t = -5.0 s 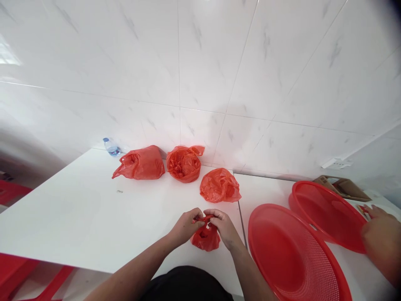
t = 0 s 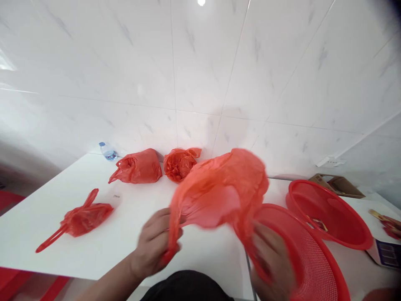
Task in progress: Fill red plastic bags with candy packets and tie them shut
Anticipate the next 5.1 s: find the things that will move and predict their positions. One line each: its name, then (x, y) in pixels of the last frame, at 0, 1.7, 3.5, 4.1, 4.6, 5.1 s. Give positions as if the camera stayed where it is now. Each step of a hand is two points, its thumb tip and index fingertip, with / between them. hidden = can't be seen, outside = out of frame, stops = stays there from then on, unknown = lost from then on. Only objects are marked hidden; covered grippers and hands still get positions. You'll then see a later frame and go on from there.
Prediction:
red plastic bag: (219, 194) (221, 239) hidden (213, 239) (223, 199) (231, 228)
red plastic colander basket: (302, 255) (302, 255) (318, 211) (325, 197) stops
red plastic colander basket: (328, 214) (330, 211) (227, 232) (283, 244) (305, 251) (305, 251)
bunch of red and gold candy packets: (320, 225) (320, 225) (320, 225) (320, 225) (320, 225) (257, 241)
left hand: (179, 240)/(175, 235) (217, 223)/(213, 227) (200, 251)/(199, 249) (214, 223)/(200, 208) (227, 218)/(222, 208) (231, 224)/(223, 213)
right hand: (240, 240)/(242, 231) (329, 227)/(333, 227) (285, 226)/(283, 219) (308, 269)/(304, 263) (286, 265)/(284, 239) (264, 265)/(248, 238)

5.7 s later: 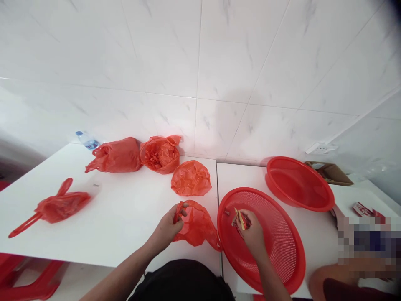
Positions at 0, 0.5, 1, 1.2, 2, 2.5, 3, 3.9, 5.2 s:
red plastic bag: (195, 224) (187, 229) (188, 226) (186, 226) (177, 225) (178, 230) (186, 228) (186, 249) (193, 243)
bunch of red and gold candy packets: (242, 220) (187, 215) (181, 220) (181, 220) (181, 220) (181, 220) hidden hidden hidden
left hand: (182, 223)/(188, 206) (181, 231)/(191, 206) (178, 217)/(183, 207) (177, 215)/(180, 207) (159, 209)/(162, 200) (156, 211)/(157, 214) (167, 232)/(169, 233) (185, 237)/(189, 234) (195, 241)/(200, 226)
right hand: (237, 221)/(237, 213) (187, 222)/(188, 207) (227, 213)/(226, 212) (230, 208)/(229, 208) (213, 222)/(207, 226) (210, 214)/(199, 211) (212, 209)/(207, 206) (186, 228)/(188, 231) (194, 219)/(194, 224)

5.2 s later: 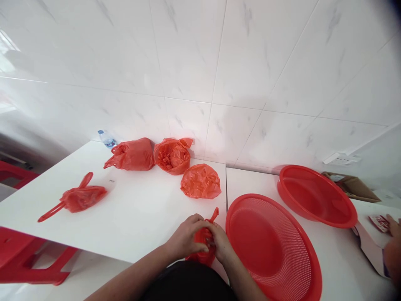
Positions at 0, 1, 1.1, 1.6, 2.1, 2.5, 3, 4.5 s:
red plastic bag: (204, 245) (201, 249) (201, 248) (203, 249) (203, 248) (203, 248) (198, 238) (100, 197)
left hand: (205, 243)/(210, 228) (200, 231)/(199, 234) (199, 231)/(198, 234) (199, 236)/(198, 236) (201, 235)/(199, 236) (198, 234)/(198, 235) (178, 249)/(178, 251) (168, 221)/(173, 203)
right hand: (205, 221)/(204, 226) (206, 231)/(199, 227) (206, 232)/(198, 227) (207, 235)/(204, 220) (209, 230)/(207, 235) (205, 231)/(203, 230) (220, 224)/(219, 228) (205, 204)/(209, 193)

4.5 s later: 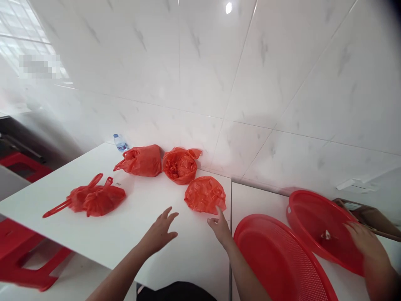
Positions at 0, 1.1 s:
thin red plastic bag: (205, 195) (193, 230)
left hand: (172, 234)/(177, 214) (177, 216)/(175, 214)
right hand: (210, 219)/(215, 208) (215, 240)/(217, 234)

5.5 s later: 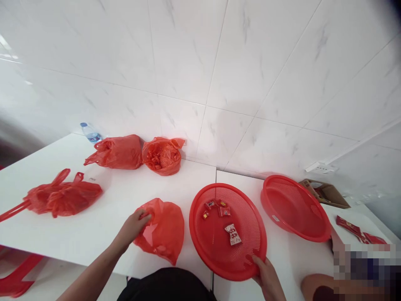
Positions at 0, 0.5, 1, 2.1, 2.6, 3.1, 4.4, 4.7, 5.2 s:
thin red plastic bag: (160, 229) (167, 207) (165, 211) (178, 218) (179, 219) (175, 219) (177, 222) (174, 220) (169, 219)
red plastic colander basket: (227, 231) (238, 238) stops
white and red candy packets: (232, 234) (240, 237) hidden hidden hidden (236, 240) (172, 223) stops
few small wrapped candies: (209, 208) (209, 208) (209, 208) (209, 208) (209, 208) (209, 208) (217, 213) (217, 220) (174, 212)
left hand: (155, 217)/(149, 221) (164, 204)/(160, 207) (156, 203)/(159, 206) (160, 205)/(163, 199) (162, 207)/(163, 202) (162, 205)/(164, 200) (170, 212)/(171, 201) (164, 210)/(166, 197) (157, 207)/(160, 196)
right hand: (250, 254)/(250, 252) (240, 242)/(241, 230) (218, 224)/(218, 211) unknown

